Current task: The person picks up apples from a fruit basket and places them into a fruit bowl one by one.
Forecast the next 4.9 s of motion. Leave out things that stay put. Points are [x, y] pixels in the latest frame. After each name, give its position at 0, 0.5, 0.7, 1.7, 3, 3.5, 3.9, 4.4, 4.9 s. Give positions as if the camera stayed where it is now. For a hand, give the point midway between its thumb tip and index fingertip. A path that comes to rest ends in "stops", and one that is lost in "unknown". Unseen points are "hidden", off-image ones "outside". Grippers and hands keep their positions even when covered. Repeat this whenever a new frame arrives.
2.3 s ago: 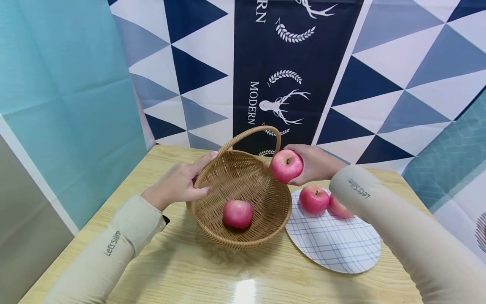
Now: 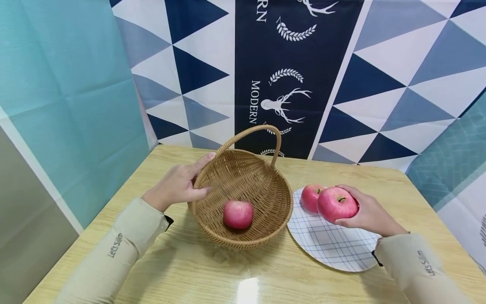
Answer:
red apple: [337, 205] [326, 210] [323, 212] [315, 226] [320, 229] [312, 222] stops
right hand: [341, 204] [333, 208] [331, 210] [321, 226] [326, 227] [336, 210] [318, 193] [291, 180] [259, 174]

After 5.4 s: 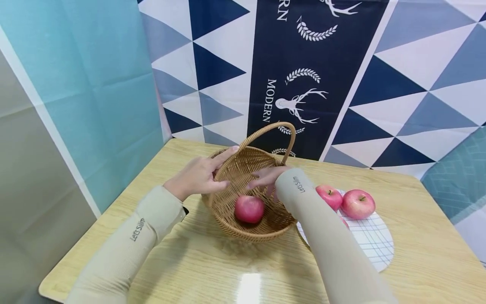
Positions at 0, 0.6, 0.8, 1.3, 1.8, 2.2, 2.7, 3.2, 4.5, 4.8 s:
red apple: [249, 209] [249, 209] [249, 211] [244, 211] [239, 209] [240, 208] [252, 192] [257, 185] [280, 174] [296, 179]
right hand: [256, 182] [254, 200] [252, 204] [248, 212] [241, 211] [241, 212] [254, 196] [258, 188] [282, 177] [297, 181]

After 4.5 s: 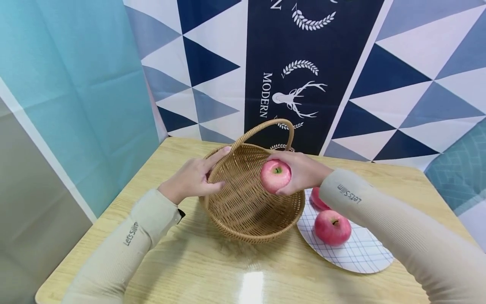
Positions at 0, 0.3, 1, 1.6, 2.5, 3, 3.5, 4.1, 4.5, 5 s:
red apple: [276, 176] [293, 181] [304, 185] [334, 191] [372, 195] [381, 199] [384, 214] [377, 226] [370, 227] [366, 229]
right hand: [279, 177] [295, 181] [307, 185] [335, 190] [374, 191] [384, 196] [389, 209] [381, 222] [373, 225] [367, 226]

